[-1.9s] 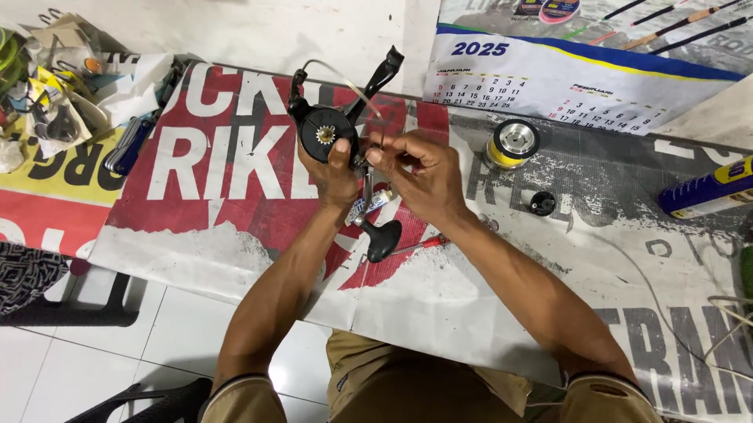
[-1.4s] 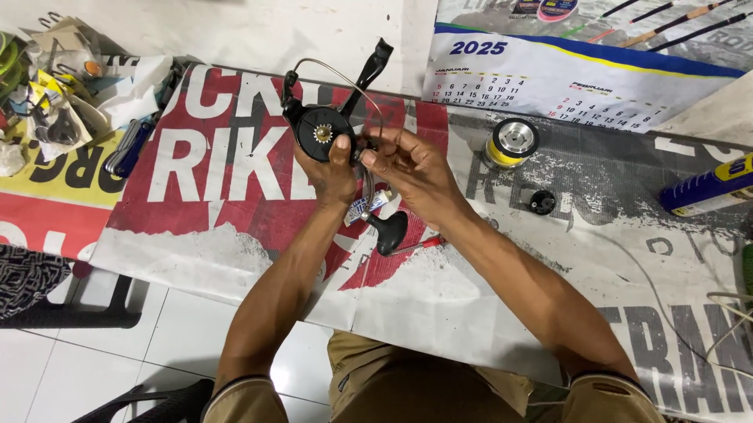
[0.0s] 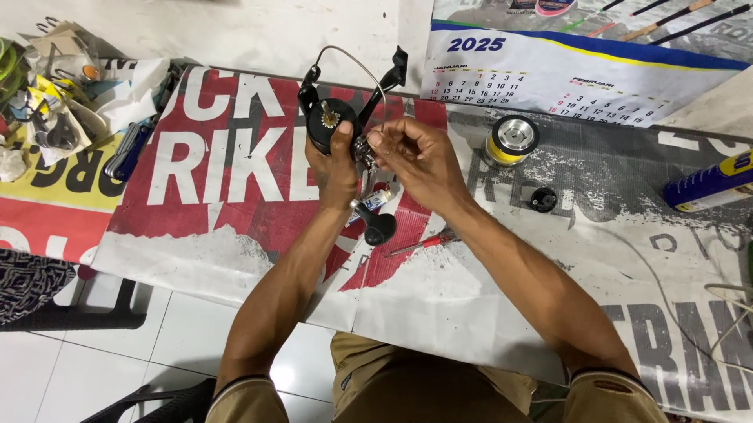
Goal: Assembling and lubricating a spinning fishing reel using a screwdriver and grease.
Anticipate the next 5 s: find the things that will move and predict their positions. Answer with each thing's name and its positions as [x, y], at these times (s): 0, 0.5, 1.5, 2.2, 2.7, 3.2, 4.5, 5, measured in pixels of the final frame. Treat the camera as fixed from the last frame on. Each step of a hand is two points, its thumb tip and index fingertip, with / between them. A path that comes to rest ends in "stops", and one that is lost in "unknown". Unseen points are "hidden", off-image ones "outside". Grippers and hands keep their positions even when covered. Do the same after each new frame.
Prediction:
black spinning fishing reel: [337, 129] [375, 122] [389, 137] [368, 146] [349, 150] [352, 146] [343, 137] [343, 133]
screwdriver with red and clear handle: [428, 242] [428, 242] [428, 242] [428, 242] [428, 242] [428, 242] [457, 222] [440, 184]
left hand: [349, 118]/[340, 107] [355, 137]/[383, 132] [398, 164]/[405, 135] [392, 167]/[370, 124] [403, 180]/[340, 119] [394, 168]/[329, 115] [319, 137]/[354, 117] [336, 138]/[341, 110]
right hand: [375, 139]/[376, 143] [393, 108]/[386, 98] [411, 151]/[408, 132] [401, 162]/[396, 143] [404, 155]/[405, 145] [397, 165]/[405, 127] [478, 238]/[469, 215] [456, 196]/[458, 185]

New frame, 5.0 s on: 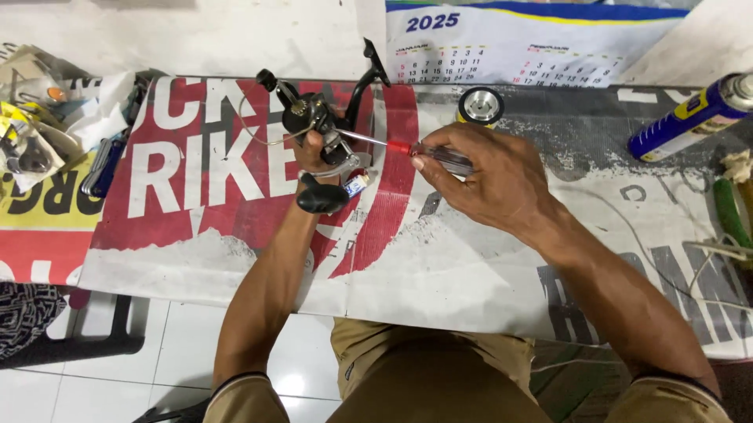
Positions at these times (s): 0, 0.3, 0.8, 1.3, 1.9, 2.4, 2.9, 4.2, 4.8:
left hand: [309, 128]/[310, 101] [324, 134]/[322, 109] [331, 138]/[318, 116] [354, 142]/[306, 105] [350, 140]/[310, 114] [349, 142]/[308, 108] [340, 139]/[298, 101] [333, 150]/[304, 115] [342, 143]/[300, 108]
right hand: [424, 162]/[425, 152] [425, 158]/[426, 151] [424, 162]/[425, 152] [430, 158]/[426, 172] [417, 169]/[432, 154] [415, 165]/[430, 151] stops

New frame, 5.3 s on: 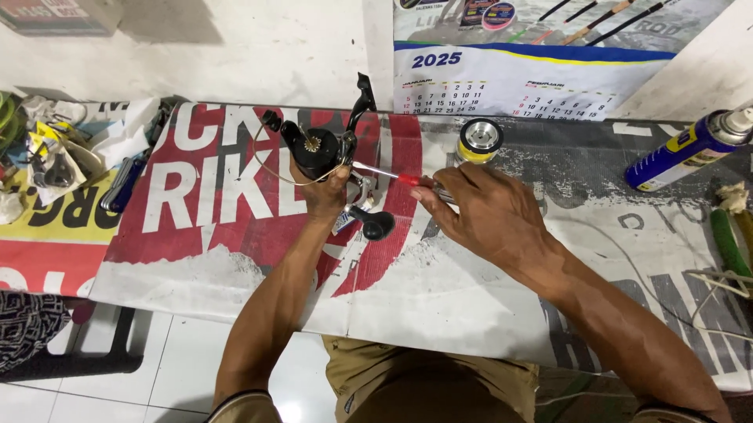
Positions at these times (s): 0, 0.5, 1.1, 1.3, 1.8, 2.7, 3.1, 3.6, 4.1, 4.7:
black spinning fishing reel: [322, 153] [324, 152] [323, 153] [323, 152] [322, 153] [335, 158] [334, 166] [336, 159] [332, 157] [322, 155]
screwdriver with red and clear handle: [412, 180] [416, 181] [416, 181] [416, 181] [417, 183] [385, 125] [389, 138] [385, 157] [373, 138] [373, 139]
left hand: [354, 169]/[316, 135] [355, 167]/[316, 134] [357, 168]/[324, 140] [358, 168]/[325, 139] [360, 166]/[325, 142] [372, 186]/[324, 139] [378, 193]/[322, 140] [374, 184]/[322, 138] [367, 180]/[325, 140] [354, 183]/[299, 129]
right hand: [418, 196]/[435, 179] [422, 200]/[442, 184] [420, 195]/[446, 183] [419, 197]/[439, 179] [430, 196]/[444, 187] [371, 163]/[382, 161] [382, 174]/[384, 175] [377, 170]/[379, 155] [370, 166]/[369, 147] [356, 174]/[361, 154]

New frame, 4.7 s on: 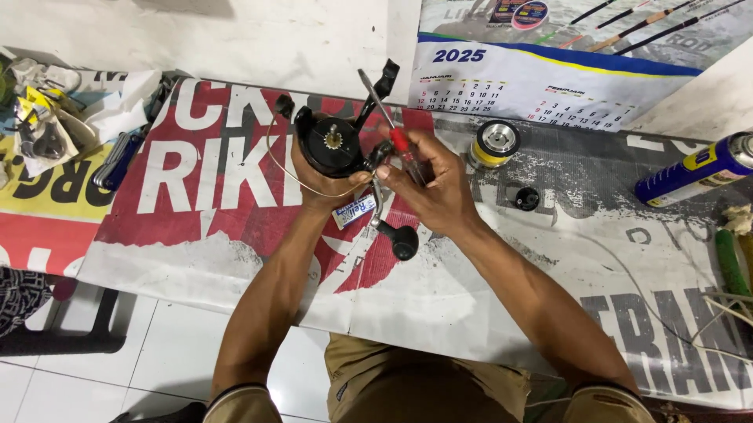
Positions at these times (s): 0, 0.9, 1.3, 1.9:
black spinning fishing reel: [339, 146] [355, 141] [366, 135] [381, 136]
screwdriver with red and clear handle: [397, 134] [409, 137] [413, 119] [423, 117]
left hand: [367, 176]/[314, 115] [380, 173]/[354, 128] [389, 155]/[374, 131] [387, 150]/[370, 117]
right hand: [376, 169]/[383, 148] [399, 160]/[396, 148] [404, 146]/[403, 140] [415, 146]/[409, 133]

